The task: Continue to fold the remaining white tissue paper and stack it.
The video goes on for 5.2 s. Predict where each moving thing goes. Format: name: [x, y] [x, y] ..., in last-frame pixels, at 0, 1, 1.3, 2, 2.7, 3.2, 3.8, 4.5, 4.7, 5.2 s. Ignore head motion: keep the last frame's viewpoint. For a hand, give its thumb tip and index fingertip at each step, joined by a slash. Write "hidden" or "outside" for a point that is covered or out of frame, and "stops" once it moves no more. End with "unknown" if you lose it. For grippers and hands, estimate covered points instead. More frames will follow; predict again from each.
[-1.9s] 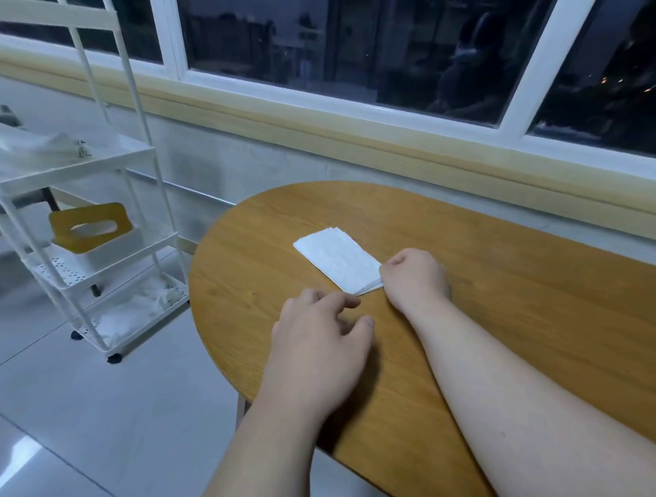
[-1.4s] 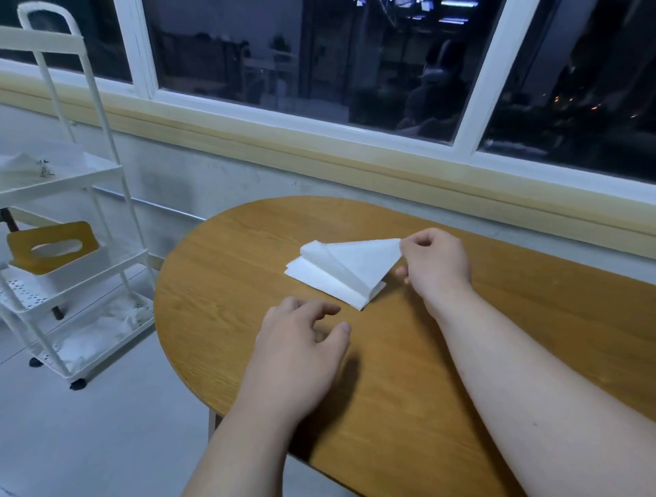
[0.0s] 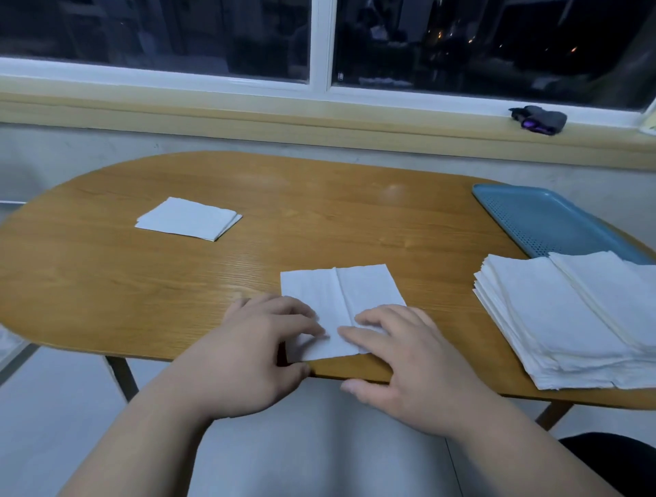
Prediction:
white tissue: [338, 307] [363, 319] [352, 323] [352, 349] [359, 330] [359, 340] stops
left hand: [313, 370]/[331, 332] [303, 294]/[298, 297] [303, 270]/[303, 279] [286, 341]/[312, 337] [325, 330]/[334, 324] [228, 275]/[234, 275] [172, 247]/[181, 246] [178, 241]/[185, 242] [176, 240]/[184, 241] [177, 246]/[147, 203]
right hand: [344, 386]/[339, 338] [393, 287]/[387, 288] [383, 270]/[371, 272] [413, 342]/[390, 336] [394, 336]/[379, 339] [275, 258]/[263, 256] [233, 211]/[232, 216] [240, 203]/[242, 212] [236, 188]/[236, 199] [230, 213]/[227, 217]

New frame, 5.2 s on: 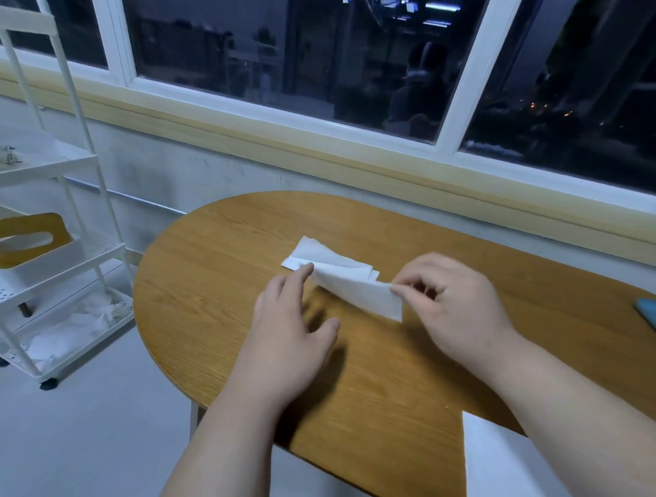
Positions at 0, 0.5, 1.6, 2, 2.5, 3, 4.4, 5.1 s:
white tissue: [357, 291] [391, 376] [511, 430] [545, 472] [517, 474] [504, 456] stops
left hand: [334, 315]/[313, 260] [354, 381]/[362, 379] [495, 436]/[511, 412] [523, 486]/[575, 459] outside/[520, 464] [483, 447]/[489, 442] [339, 312]/[338, 310] [344, 312]/[343, 310]
right hand: [394, 290]/[394, 297] [438, 425]/[437, 431] [596, 450]/[607, 414] [627, 470]/[627, 465] [606, 489]/[581, 477] [590, 451]/[582, 456] [367, 246]/[364, 252] [343, 284]/[349, 282]

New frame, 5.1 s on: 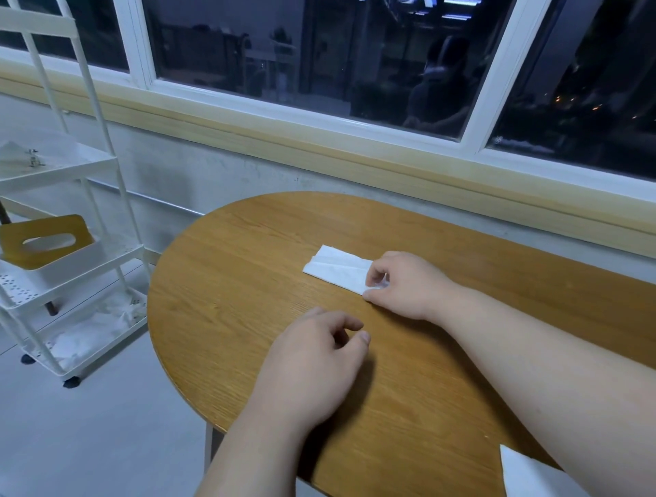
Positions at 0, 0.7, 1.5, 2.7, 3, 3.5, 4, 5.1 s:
white tissue: [346, 271] [349, 274] [407, 335] outside outside outside outside outside
white tissue: hidden hidden [366, 279] [366, 279] [366, 279] [366, 279] [366, 279] [353, 296]
left hand: [367, 325]/[366, 322] [368, 329]/[366, 327] [382, 326]/[354, 250] outside outside outside outside/[549, 491] [368, 343]/[355, 302]
right hand: [364, 292]/[370, 289] [364, 293]/[381, 291] [433, 326]/[455, 325] outside outside outside outside [383, 307]/[384, 313]

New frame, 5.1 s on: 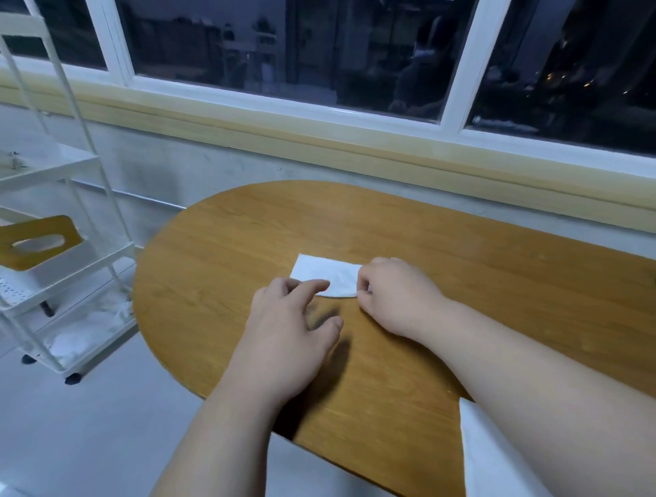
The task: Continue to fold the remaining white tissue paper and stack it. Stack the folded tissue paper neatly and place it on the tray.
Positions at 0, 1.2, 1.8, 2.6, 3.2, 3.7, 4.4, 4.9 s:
white tissue: [331, 276] outside [538, 476] outside outside outside outside outside
left hand: [340, 315]/[329, 278] [512, 456]/[536, 462] [504, 452]/[503, 408] outside outside outside outside outside
right hand: [359, 284]/[360, 290] [651, 491]/[617, 463] [601, 470]/[549, 419] outside outside outside outside outside

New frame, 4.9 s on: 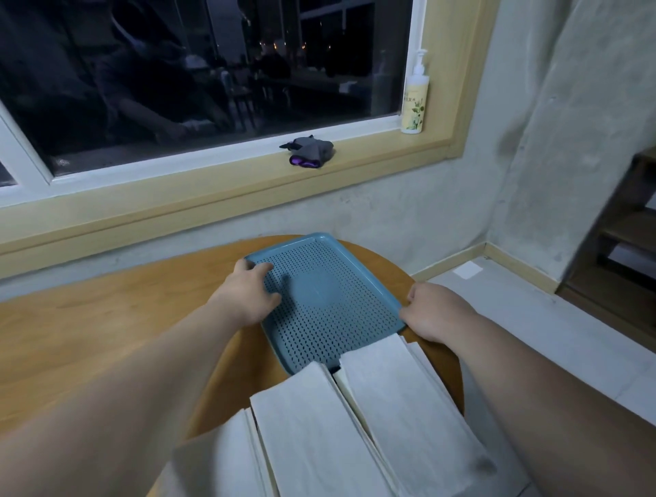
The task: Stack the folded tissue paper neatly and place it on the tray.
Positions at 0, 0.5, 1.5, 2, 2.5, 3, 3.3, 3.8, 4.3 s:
blue perforated tray: [321, 297] [315, 289] outside outside outside outside stops
stack of white tissues: [213, 461] [213, 461] [213, 461] [213, 461] [213, 461] [213, 461] outside outside outside
left hand: [281, 293]/[269, 262] [250, 279]/[242, 251] outside outside outside outside outside/[181, 467] outside outside
right hand: [408, 310]/[413, 314] [395, 285]/[390, 286] [63, 332]/[49, 345] [70, 442]/[46, 451] [95, 452]/[93, 437] outside outside outside outside

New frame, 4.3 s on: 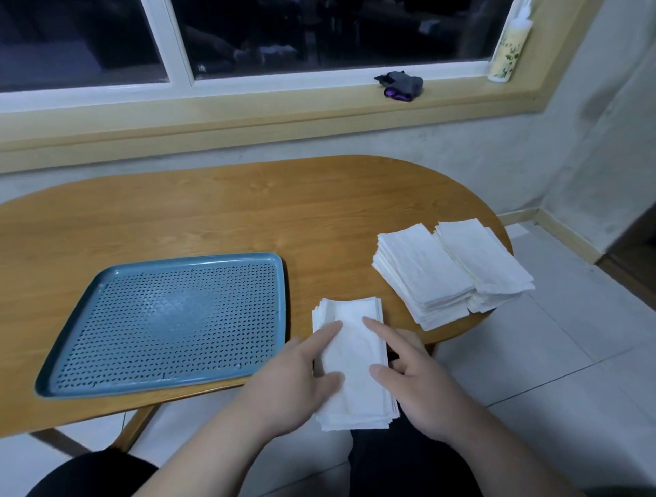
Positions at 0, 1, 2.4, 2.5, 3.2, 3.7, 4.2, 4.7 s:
stack of white tissues: [354, 362] [135, 343] [105, 305] stops
stack of white tissues: [422, 273] [422, 273] [422, 273] [422, 273] [413, 268] [407, 272] [367, 309] [369, 340]
left hand: [345, 372]/[341, 313] [107, 369]/[103, 301] [80, 313]/[93, 279] [136, 313]/[140, 282] [410, 299]/[395, 259] [406, 302]/[391, 262] [363, 320]/[357, 285] [360, 359]/[356, 312]
right hand: [372, 362]/[361, 317] [179, 351]/[164, 309] [142, 322]/[130, 297] [182, 328]/[166, 308] [432, 268]/[421, 250] [416, 273]/[402, 255] [383, 310]/[362, 288] [395, 346]/[379, 320]

